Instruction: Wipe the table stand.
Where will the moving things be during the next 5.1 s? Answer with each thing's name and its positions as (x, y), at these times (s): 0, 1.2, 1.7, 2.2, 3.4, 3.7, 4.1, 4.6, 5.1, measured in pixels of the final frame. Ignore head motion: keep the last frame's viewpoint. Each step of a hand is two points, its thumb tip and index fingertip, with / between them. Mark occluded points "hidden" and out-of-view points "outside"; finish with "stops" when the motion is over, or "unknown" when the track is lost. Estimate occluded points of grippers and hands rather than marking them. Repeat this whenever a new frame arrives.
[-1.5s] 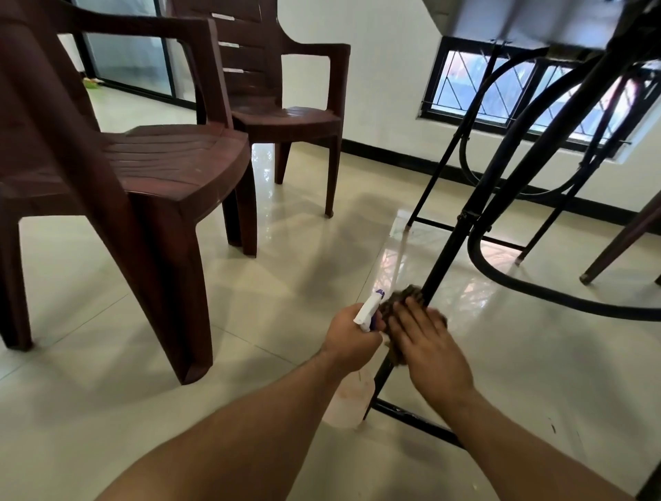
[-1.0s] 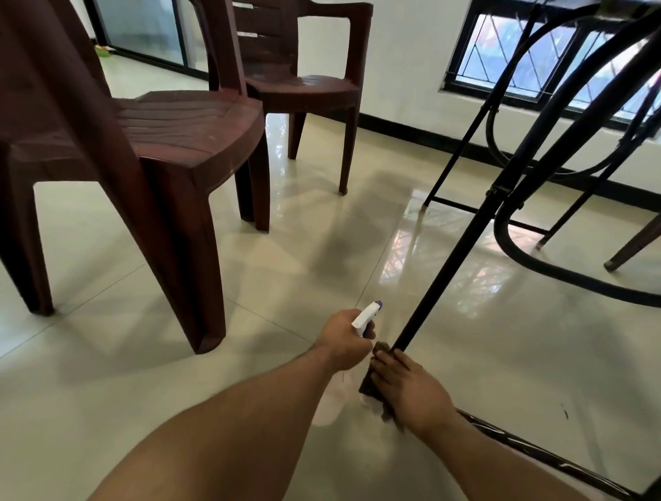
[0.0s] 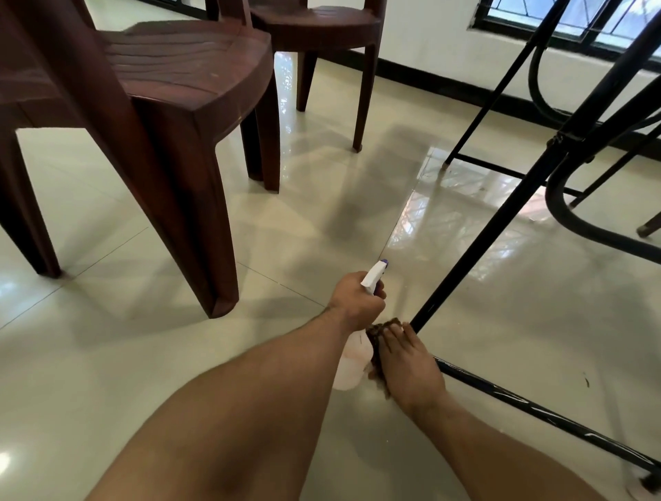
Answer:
spray bottle with white and blue nozzle: (357, 337) (403, 420) (458, 460) outside (485, 487) (446, 464) (377, 427) (376, 439) (413, 419)
brown checkered cloth: (379, 351) (495, 405) (526, 424) (608, 456) (552, 437) (496, 408) (468, 379) (424, 363) (440, 366)
left hand: (372, 303)/(381, 296) (434, 403)/(444, 399) (495, 444)/(503, 442) (588, 492)/(604, 493) (505, 450)/(521, 454) (463, 422)/(474, 424) (397, 392)/(408, 390) (394, 399)/(406, 394) (436, 383)/(444, 372)
right hand: (382, 364)/(379, 326) (483, 415)/(486, 392) (515, 437)/(512, 414) (599, 479)/(587, 449) (540, 456)/(538, 431) (477, 420)/(470, 402) (467, 385)/(468, 371) (420, 401)/(433, 353) (448, 381)/(456, 359)

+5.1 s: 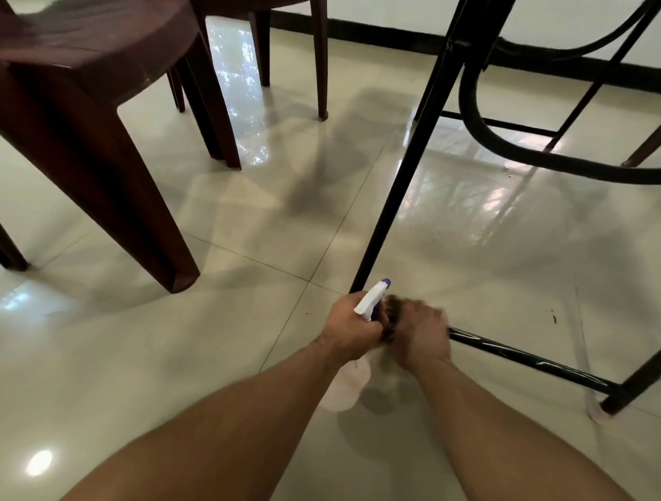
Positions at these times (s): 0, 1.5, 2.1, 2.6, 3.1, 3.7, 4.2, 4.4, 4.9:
spray bottle with white and blue nozzle: (351, 362) (471, 406) (364, 332) (474, 382) (561, 420) (594, 446) (650, 442) outside outside
brown checkered cloth: (395, 315) (573, 374) (372, 341) (578, 381) outside outside outside outside outside
left hand: (374, 326)/(382, 314) (497, 376)/(516, 373) (398, 305)/(409, 299) (518, 357)/(528, 356) (603, 391)/(617, 390) (625, 406)/(642, 408) outside outside outside
right hand: (402, 328)/(412, 307) (603, 389)/(615, 365) (379, 326)/(371, 300) (590, 385)/(591, 355) outside outside/(651, 351) outside outside outside

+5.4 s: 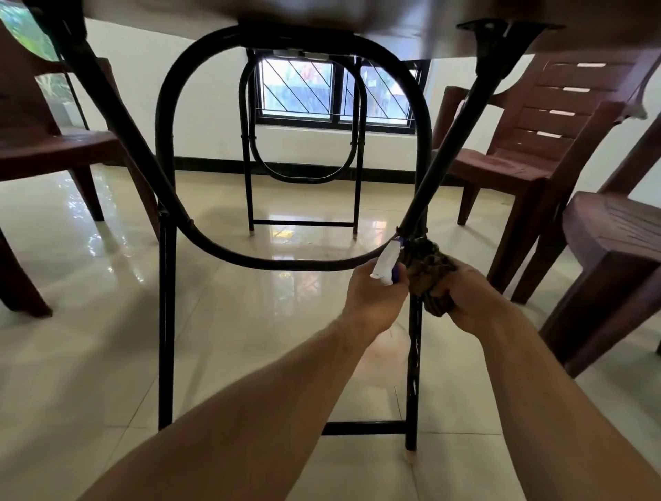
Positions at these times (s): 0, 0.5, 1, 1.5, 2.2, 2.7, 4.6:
spray bottle with white and blue nozzle: (382, 331) (372, 347) (361, 348) (352, 356) (344, 383) (335, 379) (358, 466)
brown checkered cloth: (428, 273) (432, 247) (415, 232) (408, 243) (406, 329) (391, 342) (407, 433)
left hand: (401, 289)/(407, 283) (393, 311)/(392, 302) (384, 311)/(384, 303) (375, 313)/(375, 306) (370, 342)/(375, 338) (354, 338)/(359, 333) (374, 419)/(380, 412)
right hand: (439, 295)/(415, 264) (428, 257)/(427, 235) (406, 235)/(432, 209) (404, 271)/(398, 248) (404, 343)/(397, 314) (404, 365)/(397, 332) (399, 435)/(406, 420)

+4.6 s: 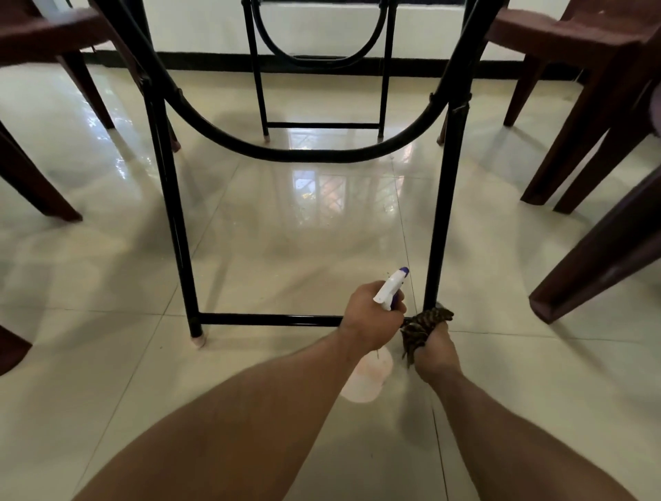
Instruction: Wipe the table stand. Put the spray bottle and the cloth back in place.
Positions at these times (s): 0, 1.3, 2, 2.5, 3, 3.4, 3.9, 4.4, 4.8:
spray bottle with white and blue nozzle: (372, 351) (368, 347) (414, 268) hidden hidden hidden hidden hidden hidden
brown checkered cloth: (423, 329) (431, 339) (445, 271) outside hidden hidden hidden hidden hidden
left hand: (390, 312)/(397, 307) (390, 312)/(399, 307) (420, 269)/(406, 283) unknown
right hand: (415, 330)/(423, 318) (429, 339)/(430, 338) (470, 302)/(469, 248) unknown

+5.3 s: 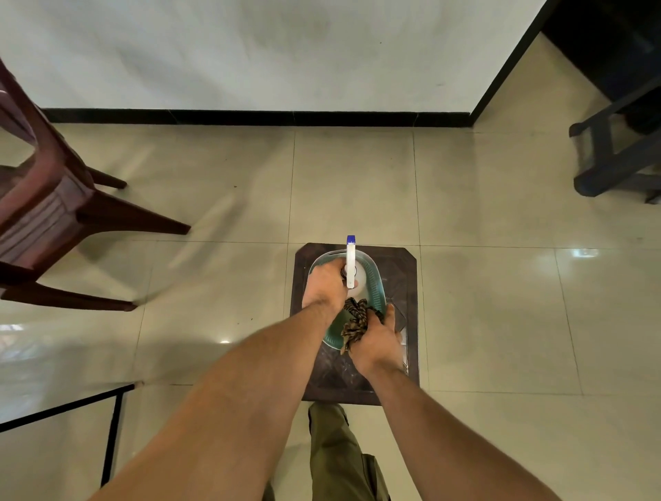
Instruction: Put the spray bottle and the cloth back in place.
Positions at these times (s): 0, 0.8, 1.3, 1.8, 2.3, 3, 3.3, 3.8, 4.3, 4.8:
brown checkered cloth: (355, 321) (358, 355) (336, 385) (339, 370) (348, 350) (336, 365) (335, 350) (339, 341) (351, 341) (353, 339)
left hand: (347, 278)/(352, 272) (350, 308)/(360, 335) (340, 349)/(342, 351) (334, 327)/(329, 335) (328, 327)/(320, 336) (338, 347)/(346, 350) (352, 342)/(341, 322) (345, 349)/(328, 342) (336, 344)/(327, 335) (350, 355)/(337, 347)
right hand: (356, 335)/(367, 308) (363, 366)/(365, 331) (350, 421)/(339, 391) (345, 356)/(342, 361) (363, 356)/(363, 343) (355, 337)/(346, 357) (345, 329)/(355, 333) (354, 348)/(359, 354) (357, 345)/(367, 353) (372, 362)/(369, 347)

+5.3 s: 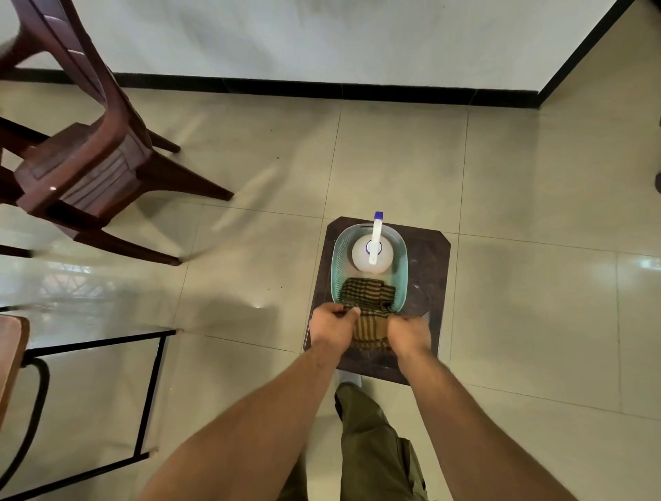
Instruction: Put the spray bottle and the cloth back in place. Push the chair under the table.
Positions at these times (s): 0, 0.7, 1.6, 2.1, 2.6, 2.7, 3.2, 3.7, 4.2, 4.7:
brown checkered cloth: (368, 312) (363, 307) (291, 434) hidden hidden hidden hidden hidden hidden hidden
left hand: (357, 306)/(349, 305) (351, 318)/(341, 313) outside/(105, 496) outside outside outside outside outside outside outside
right hand: (393, 319)/(388, 320) (391, 323)/(401, 313) outside/(129, 476) outside outside outside outside outside outside outside

